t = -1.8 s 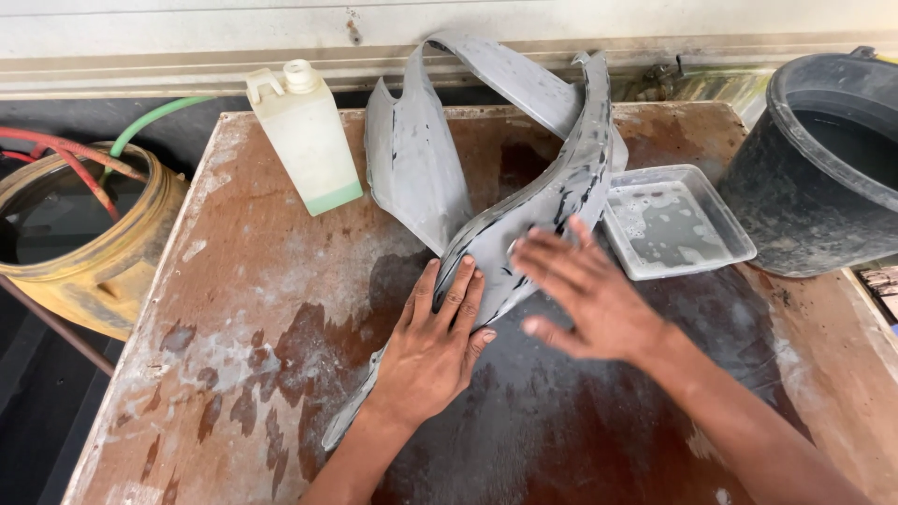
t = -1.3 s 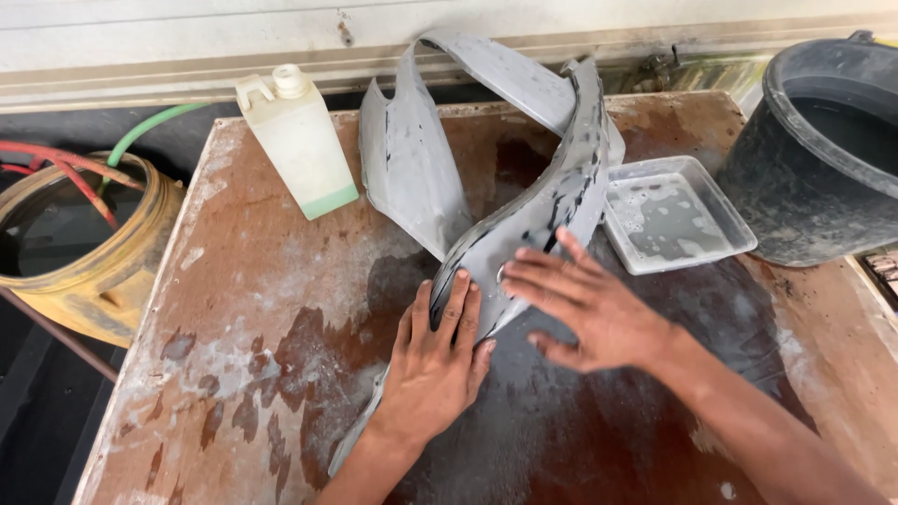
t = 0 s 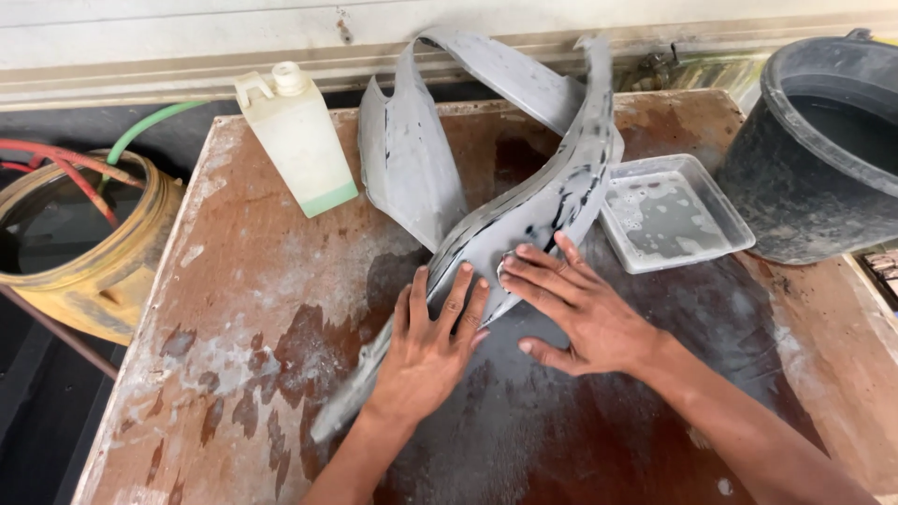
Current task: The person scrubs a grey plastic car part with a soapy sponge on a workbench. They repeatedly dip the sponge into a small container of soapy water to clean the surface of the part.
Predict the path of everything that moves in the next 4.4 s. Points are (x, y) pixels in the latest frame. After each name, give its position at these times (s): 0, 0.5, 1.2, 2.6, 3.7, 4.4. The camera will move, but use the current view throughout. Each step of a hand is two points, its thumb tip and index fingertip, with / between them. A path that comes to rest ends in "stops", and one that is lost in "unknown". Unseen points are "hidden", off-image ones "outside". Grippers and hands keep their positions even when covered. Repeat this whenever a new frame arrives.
small thin scrubbing sponge: (505, 268) (500, 261) (521, 240) (519, 255) (510, 272) (505, 266)
left hand: (486, 329)/(482, 277) (496, 316)/(467, 271) (495, 317)/(473, 262) (498, 323)/(482, 268) (499, 322)/(469, 261) (500, 325)/(454, 253)
right hand: (521, 338)/(505, 278) (514, 324)/(494, 270) (525, 312)/(511, 250) (524, 330)/(509, 267) (530, 321)/(505, 286) (521, 343)/(499, 278)

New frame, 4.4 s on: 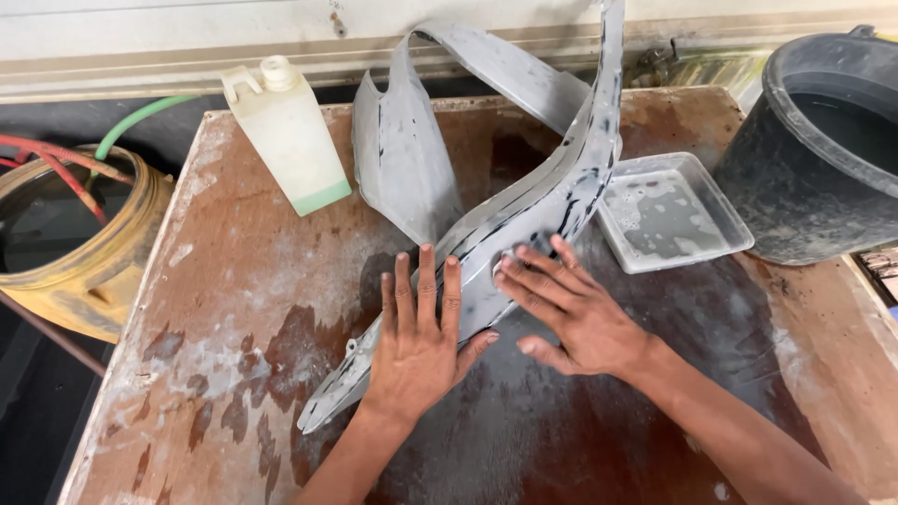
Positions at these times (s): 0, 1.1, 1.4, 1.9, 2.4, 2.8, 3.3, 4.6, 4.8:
small thin scrubbing sponge: (502, 267) (537, 201) (547, 187) (528, 194) (544, 189) (502, 260) (518, 231) (524, 235) (504, 272)
right hand: (518, 345)/(496, 279) (533, 272)/(528, 210) (550, 245)/(546, 190) (530, 248)/(529, 195) (546, 243)/(544, 195) (519, 334)/(498, 272) (522, 305)/(512, 240) (521, 315)/(521, 249) (521, 343)/(502, 286)

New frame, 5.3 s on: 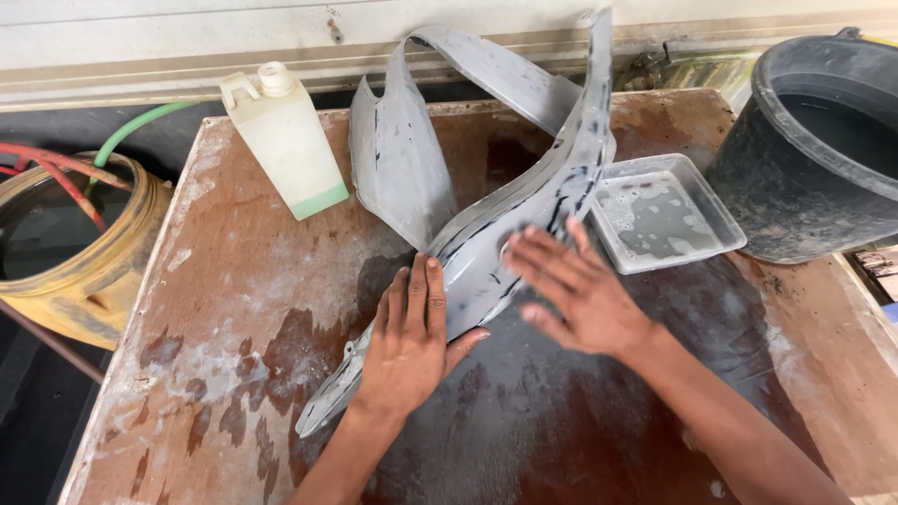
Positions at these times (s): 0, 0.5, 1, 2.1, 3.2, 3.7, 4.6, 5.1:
small thin scrubbing sponge: (508, 247) (527, 216) (520, 216) (499, 265) (511, 249) (529, 228) (510, 246) (524, 226)
left hand: (488, 330)/(428, 259) (480, 328)/(426, 261) (480, 329)/(447, 263) (487, 337)/(452, 268) stops
right hand: (523, 308)/(504, 256) (532, 270)/(527, 215) (524, 275)/(516, 218) (508, 344)/(497, 278) (522, 318)/(505, 260) (536, 286)/(525, 235) (524, 308)/(505, 255) (533, 287)/(519, 238)

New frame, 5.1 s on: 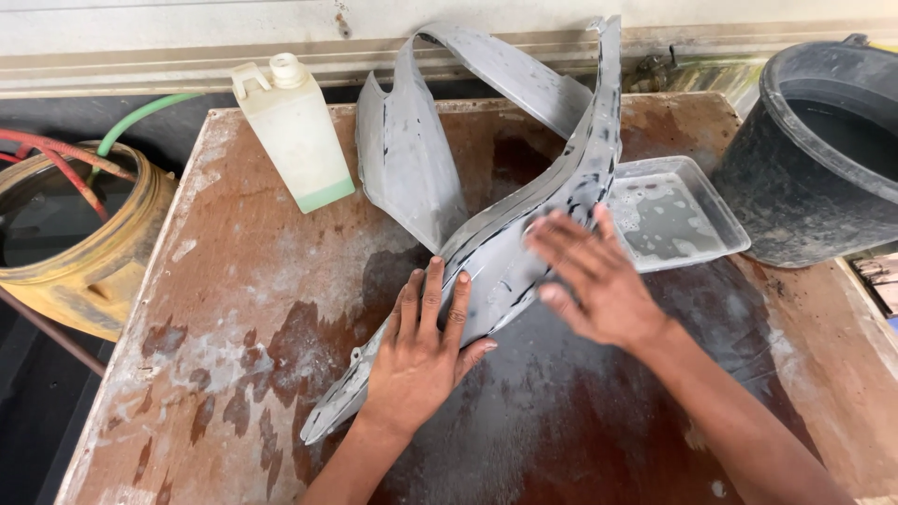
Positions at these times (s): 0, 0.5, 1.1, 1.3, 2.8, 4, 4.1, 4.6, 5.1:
small thin scrubbing sponge: (535, 229) (548, 222) (544, 219) (492, 276) (513, 284) (502, 275) (497, 284) (524, 249) (502, 273)
left hand: (494, 339)/(459, 271) (495, 341)/(460, 273) (494, 344)/(460, 277) (494, 342)/(458, 275) (495, 340)/(462, 274) (480, 327)/(447, 263) (480, 329)/(449, 264) (476, 326)/(447, 263) (466, 319)/(447, 260)
right hand: (542, 289)/(529, 240) (554, 277)/(544, 224) (536, 288)/(534, 225) (513, 346)/(491, 284) (532, 351)/(512, 295) (514, 332)/(499, 286) (516, 333)/(497, 291) (536, 297)/(524, 252) (505, 336)/(501, 280)

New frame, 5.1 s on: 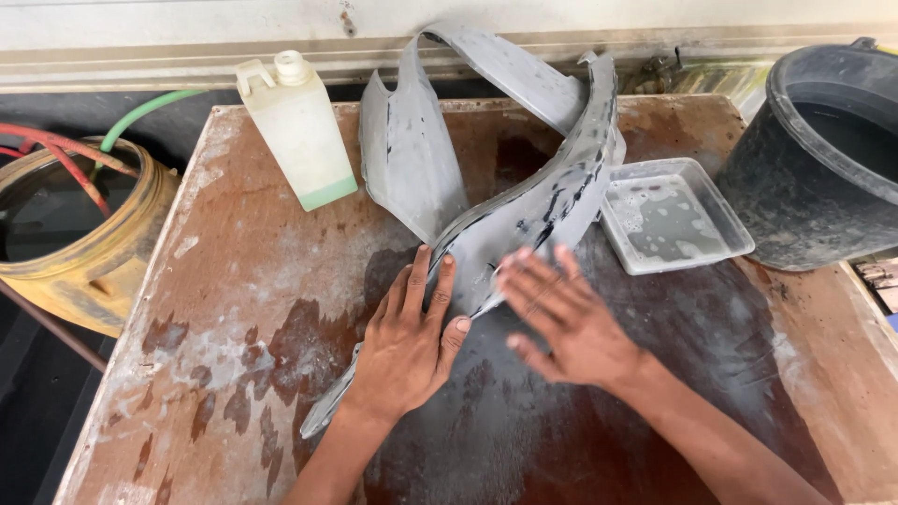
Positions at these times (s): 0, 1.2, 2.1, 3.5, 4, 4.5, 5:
small thin scrubbing sponge: (502, 272) (514, 249) (489, 284) (513, 248) (475, 290) (496, 264) (503, 251)
right hand: (506, 336)/(501, 279) (520, 302)/(512, 247) (491, 339)/(481, 287) (506, 309)/(510, 246) (476, 363)/(467, 299) (500, 326)/(488, 269) (496, 320)/(494, 254)

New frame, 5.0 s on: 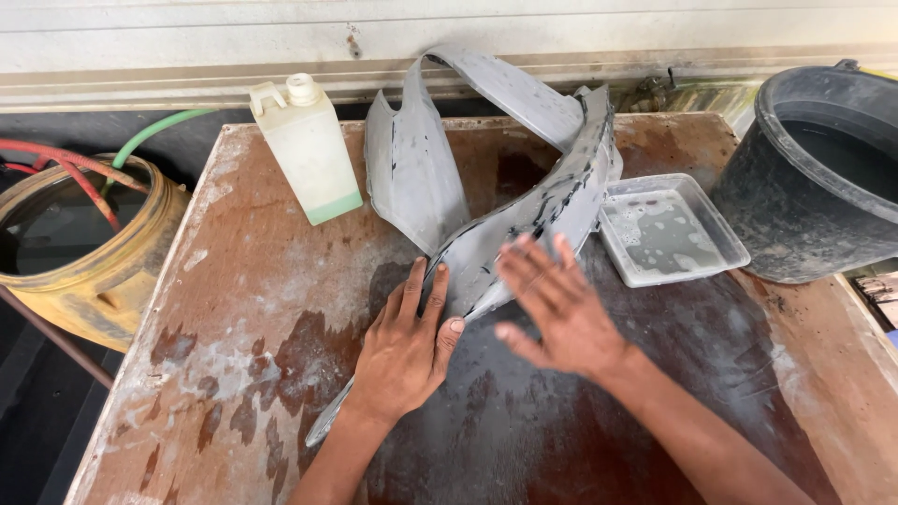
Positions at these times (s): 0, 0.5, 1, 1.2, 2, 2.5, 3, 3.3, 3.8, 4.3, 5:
small thin scrubbing sponge: (504, 258) (478, 290) (483, 286) (502, 257) (513, 249) (489, 291) (482, 297) (492, 289) (484, 290) (478, 283) (507, 253)
right hand: (497, 326)/(495, 261) (478, 365)/(474, 298) (495, 342)/(486, 282) (499, 323)/(498, 256) (511, 309)/(505, 253) (494, 341)/(479, 296) (496, 335)/(477, 299) (501, 328)/(485, 292) (493, 330)/(477, 291) (496, 325)/(469, 292) (535, 293)/(499, 259)

